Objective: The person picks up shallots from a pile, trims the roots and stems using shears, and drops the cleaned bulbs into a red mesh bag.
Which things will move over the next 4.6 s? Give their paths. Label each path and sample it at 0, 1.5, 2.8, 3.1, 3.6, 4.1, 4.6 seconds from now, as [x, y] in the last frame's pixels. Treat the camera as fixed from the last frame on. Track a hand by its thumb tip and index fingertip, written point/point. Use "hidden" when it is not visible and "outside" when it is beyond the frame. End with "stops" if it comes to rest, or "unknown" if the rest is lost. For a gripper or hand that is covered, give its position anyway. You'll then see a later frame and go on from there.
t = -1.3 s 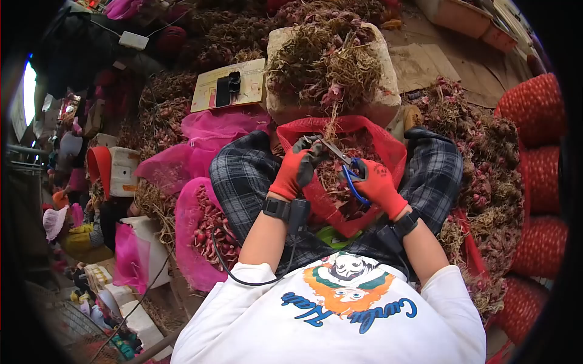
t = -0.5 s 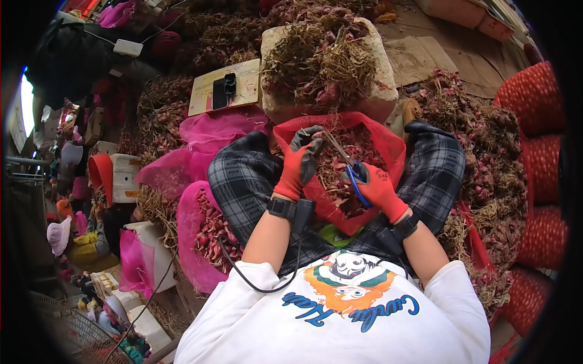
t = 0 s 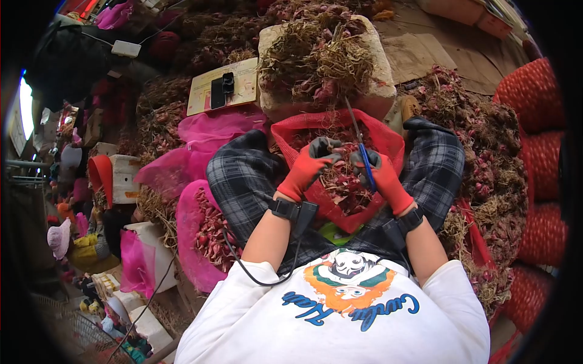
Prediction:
blue-handled shears: [361, 144] [372, 137] [366, 141] [371, 137] [377, 134] [367, 142] [368, 133]
small red shallot: [338, 151] [355, 159] [342, 152] [353, 152] [355, 154] [352, 157] [351, 147]
left hand: [334, 156]/[337, 143] [351, 163]/[357, 158] [343, 147]/[345, 150] [350, 155]/[355, 154] [350, 160]/[356, 147] [346, 163]/[350, 159] [343, 148]/[347, 146]
right hand: [358, 163]/[353, 159] [362, 155]/[362, 146] [362, 166]/[359, 155] [363, 154]/[363, 144] [366, 157]/[362, 145] [360, 163]/[358, 153] [361, 151]/[363, 141]

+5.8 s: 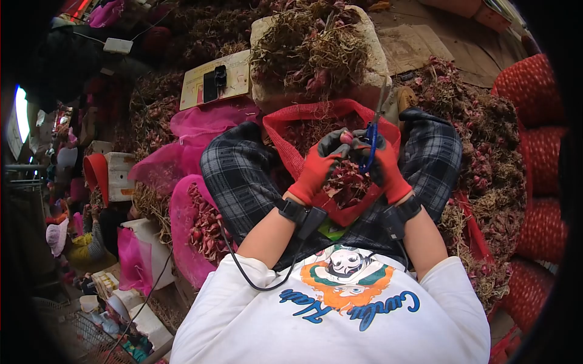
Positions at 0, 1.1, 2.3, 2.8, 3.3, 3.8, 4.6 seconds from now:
blue-handled shears: [374, 126] [371, 128] [362, 131] [355, 149] [356, 152] stops
small red shallot: [346, 137] [349, 146] [349, 146] [316, 122] [320, 126] [319, 123] [316, 130]
left hand: [346, 149]/[347, 132] [349, 158]/[351, 146] [345, 145]/[353, 143] [307, 123]/[315, 116] [319, 130]/[324, 124] [319, 128]/[322, 118] [312, 129]/[316, 122]
right hand: [358, 145]/[356, 134] [361, 144]/[362, 132] [355, 147]/[359, 135] [354, 162]/[363, 147] [355, 164]/[363, 154] [357, 164]/[364, 148] [358, 165]/[366, 153]

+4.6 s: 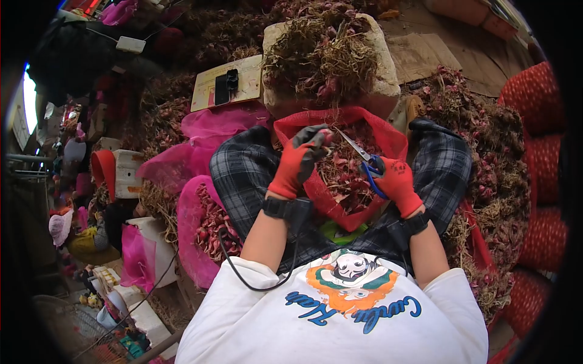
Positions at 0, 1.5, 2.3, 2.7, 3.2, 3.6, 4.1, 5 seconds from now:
blue-handled shears: [367, 159] [360, 111] [352, 101] [373, 130] [373, 131] [381, 129] [379, 133] [393, 135]
shallot cluster with dry stem and roots: hidden hidden [310, 81] [352, 160] [357, 156] [358, 153] [352, 146] [307, 132]
left hand: [322, 135]/[326, 129] [301, 76]/[301, 75] [299, 78]/[313, 77] [355, 152]/[369, 156] [347, 158]/[363, 153] [347, 161]/[355, 149] [351, 155]/[355, 153] [298, 130]/[307, 125]
right hand: [366, 171]/[374, 161] [359, 130]/[360, 129] [353, 109]/[352, 119] [367, 155]/[361, 150] [367, 152]/[364, 148] [367, 149]/[364, 145] [368, 149]/[365, 145] [384, 149]/[374, 139]

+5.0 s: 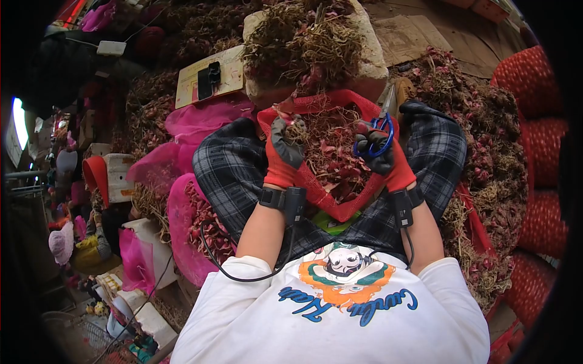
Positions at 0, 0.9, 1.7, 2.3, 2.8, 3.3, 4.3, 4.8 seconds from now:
blue-handled shears: [382, 120] [369, 121] [363, 120] [372, 114] [370, 115] [352, 124] [356, 127] [351, 132]
shallot cluster with dry stem and roots: [290, 121] [336, 142] [337, 146] [338, 139] [338, 141] [335, 141] [323, 137] [317, 138]
left hand: [280, 120]/[290, 114] [331, 141]/[342, 141] [340, 159]/[342, 152] [337, 144]/[345, 145] [330, 142]/[339, 136] [329, 134]/[344, 133] [330, 139]/[332, 133] [321, 135]/[324, 139]
right hand: [373, 134]/[362, 125] [360, 144]/[350, 132] [353, 146]/[349, 137] [359, 143]/[350, 130] [361, 143]/[356, 131] [342, 142]/[339, 132] [347, 138]/[345, 127] [343, 147]/[349, 135]

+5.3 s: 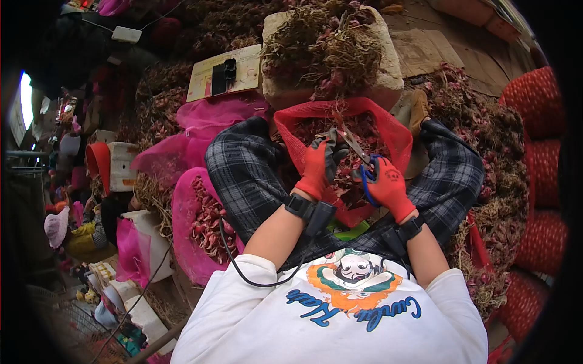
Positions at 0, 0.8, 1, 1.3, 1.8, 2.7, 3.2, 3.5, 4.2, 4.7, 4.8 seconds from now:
blue-handled shears: [366, 160] [373, 162] [379, 155] [376, 160] [377, 160] [372, 172] [359, 145] [367, 147] [371, 175] stops
shallot cluster with dry stem and roots: [337, 138] [347, 136] [342, 131] [336, 126] [337, 130] [334, 158] [336, 171] [340, 175] [335, 156] stops
left hand: [331, 135]/[337, 135] [337, 133]/[341, 135] [333, 129]/[340, 126] [327, 130]/[328, 123] [326, 135]/[330, 127] [332, 167]/[330, 149] [331, 175]/[336, 167] [337, 172]/[344, 170] [330, 158]/[331, 155] stops
right hand: [362, 174]/[374, 161] [368, 170]/[366, 185] [380, 161]/[371, 176] [372, 171]/[382, 166] [371, 171]/[383, 162] [373, 185]/[366, 187] [348, 162]/[349, 163] [359, 165]/[360, 168] [368, 190]/[383, 177] [369, 189]/[383, 185] [369, 190]/[382, 187]

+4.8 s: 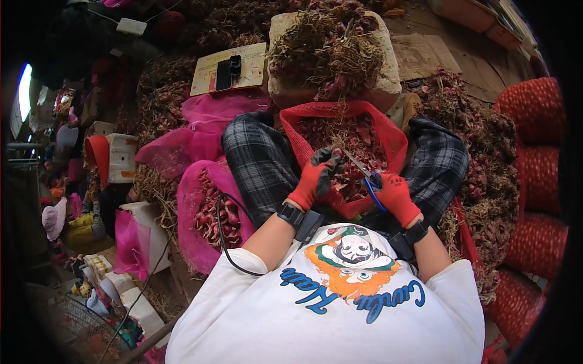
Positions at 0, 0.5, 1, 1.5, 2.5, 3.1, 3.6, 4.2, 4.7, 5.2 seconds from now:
blue-handled shears: [368, 176] [373, 167] [387, 144] [384, 141] [366, 117] [373, 123] [383, 116] [346, 136] [347, 143] [374, 116]
left hand: [333, 158]/[334, 151] [336, 167]/[341, 150] [330, 148]/[335, 141] [325, 156]/[328, 143] [329, 101]/[330, 98] [339, 131]/[335, 123] [326, 111]/[305, 98] [347, 139]/[348, 138] [347, 136]/[348, 140] [335, 85]/[330, 78]
right hand: [366, 186]/[377, 183] [369, 179]/[368, 179] [374, 162]/[367, 156] [382, 157]/[386, 147] [367, 127]/[366, 124] [377, 133]/[387, 131] [386, 124]/[398, 123] [361, 164]/[368, 146] [354, 166]/[360, 154] [373, 132]/[371, 128]

